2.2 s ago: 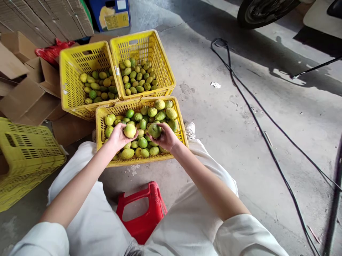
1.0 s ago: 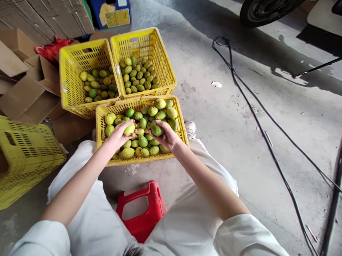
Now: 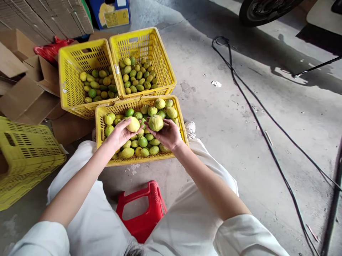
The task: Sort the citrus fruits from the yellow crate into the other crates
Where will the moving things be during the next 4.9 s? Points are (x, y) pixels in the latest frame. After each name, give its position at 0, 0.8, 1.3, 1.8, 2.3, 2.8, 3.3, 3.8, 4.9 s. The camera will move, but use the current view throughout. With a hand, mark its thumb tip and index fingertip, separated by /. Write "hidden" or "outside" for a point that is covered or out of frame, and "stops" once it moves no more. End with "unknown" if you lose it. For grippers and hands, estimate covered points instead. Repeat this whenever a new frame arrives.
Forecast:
round green lemon: (156, 123) (156, 125) (153, 125) (153, 129) (153, 130) (153, 125) (157, 123) (154, 124) (156, 127)
right hand: (160, 118)/(154, 114) (158, 119)/(156, 117) (157, 121)/(153, 116) (152, 124)/(152, 120) (149, 125)/(149, 123) (156, 120)/(152, 117) (161, 117)/(154, 114) (154, 121)/(154, 114) (157, 116)/(153, 118)

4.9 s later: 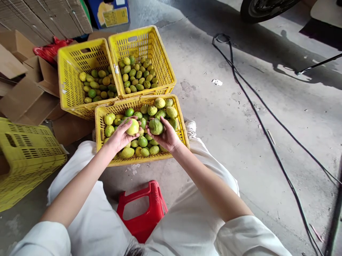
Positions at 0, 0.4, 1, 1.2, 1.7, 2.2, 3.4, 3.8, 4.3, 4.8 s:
left hand: (134, 119)/(135, 119) (131, 120)/(135, 115) (129, 117)/(132, 118) (124, 120)/(132, 114) (132, 119)/(132, 116) (122, 120)/(130, 115) (129, 119)/(132, 115) (129, 115)/(129, 117) (132, 121)/(129, 120) (130, 120)/(131, 119)
right hand: (157, 116)/(153, 118) (160, 117)/(155, 113) (163, 116)/(155, 113) (161, 121)/(155, 112) (157, 118)/(154, 111) (164, 118)/(154, 111) (158, 116)/(152, 113) (158, 114)/(154, 116) (156, 118)/(151, 115) (160, 117)/(153, 112)

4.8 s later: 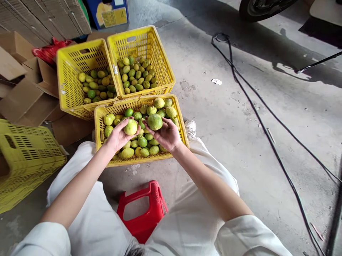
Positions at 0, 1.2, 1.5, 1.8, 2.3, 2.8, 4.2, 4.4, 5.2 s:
small yellow lemon: (130, 127) (122, 133) (112, 132) (105, 130) (117, 138) (125, 95) hidden hidden hidden
round green lemon: (155, 122) (156, 137) (148, 136) (105, 97) hidden hidden hidden hidden hidden
large bumpy yellow lemon: hidden hidden hidden hidden hidden (113, 152) (116, 129) (102, 135) (90, 128)
small oval green lemon: hidden hidden hidden hidden hidden hidden (157, 142) (157, 142) (143, 147)
left hand: (129, 121)/(130, 119) (123, 125)/(123, 125) (111, 124)/(110, 125) (103, 122)/(102, 124) (116, 131)/(114, 131) (118, 89)/(124, 89) (119, 136)/(114, 127) (111, 133)/(101, 126) (91, 117)/(99, 115)
right hand: (159, 118)/(152, 112) (158, 129)/(157, 130) (149, 128)/(148, 128) (115, 92)/(110, 95) (167, 119)/(167, 113) (180, 124)/(185, 120) (177, 123)/(179, 121) (165, 123)/(164, 124) (142, 154)/(141, 144)

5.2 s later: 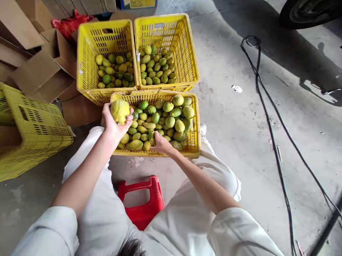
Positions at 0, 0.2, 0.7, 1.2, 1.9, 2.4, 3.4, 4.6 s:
large bumpy yellow lemon: (120, 111) (129, 113) (151, 116) (160, 112) (149, 116) (156, 118) (144, 113) (141, 115)
small oval green lemon: (153, 141) (166, 132) (183, 122) (176, 119) (180, 124) (185, 124) (176, 123) (172, 123)
left hand: (114, 100)/(124, 100) (120, 99)/(132, 101) (137, 107)/(147, 108) (147, 102)/(155, 99) (139, 103)/(150, 106) (154, 111)/(152, 105) (132, 96)/(145, 103) (132, 102)/(143, 103)
right hand: (152, 147)/(152, 138) (164, 136)/(164, 126) (189, 118)/(179, 116) (179, 105)/(171, 111) (181, 114)/(177, 116) (182, 118)/(182, 117) (180, 111)/(174, 116) (179, 111)/(174, 114)

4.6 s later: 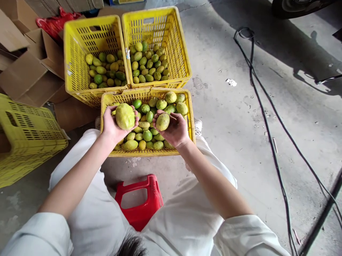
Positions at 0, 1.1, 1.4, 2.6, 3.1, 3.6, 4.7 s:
large bumpy yellow lemon: (125, 117) (132, 113) (132, 114) (128, 113) (131, 107) (129, 108) (133, 118)
small oval green lemon: (163, 122) (172, 118) (172, 117) (172, 124) (170, 119) (167, 118) (176, 119)
left hand: (119, 103)/(131, 103) (133, 102)/(137, 102) (126, 100)/(138, 103) (125, 100)/(131, 98) (123, 96)/(133, 96) (115, 98)/(127, 97) (132, 106)/(134, 106)
right hand: (168, 110)/(164, 113) (171, 113)/(170, 110) (176, 107)/(170, 109) (170, 113)/(168, 116) (170, 113)/(165, 112) (171, 108)/(163, 110) (176, 109)/(178, 111)

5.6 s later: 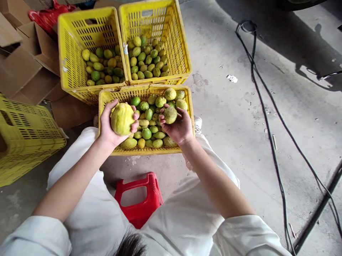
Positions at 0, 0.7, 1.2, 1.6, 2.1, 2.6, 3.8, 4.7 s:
large bumpy yellow lemon: (122, 119) (122, 118) (131, 113) (129, 116) (130, 115) (135, 111) (137, 114) (138, 114)
small oval green lemon: (170, 114) (171, 118) (172, 118) (167, 113) (171, 119) (169, 120) (161, 116) (166, 115)
left hand: (117, 99)/(133, 102) (113, 99)/(129, 98) (122, 101)/(131, 98) (119, 99)/(135, 100) (126, 101)/(135, 103) (128, 99)/(135, 100) (130, 103)/(137, 101) (134, 106)/(137, 104)
right hand: (174, 105)/(170, 106) (170, 101)/(167, 108) (167, 108)/(171, 109) (174, 108)/(167, 101) (169, 104)/(166, 110) (162, 113)/(166, 111) (166, 111)/(163, 108) (165, 109)/(167, 109)

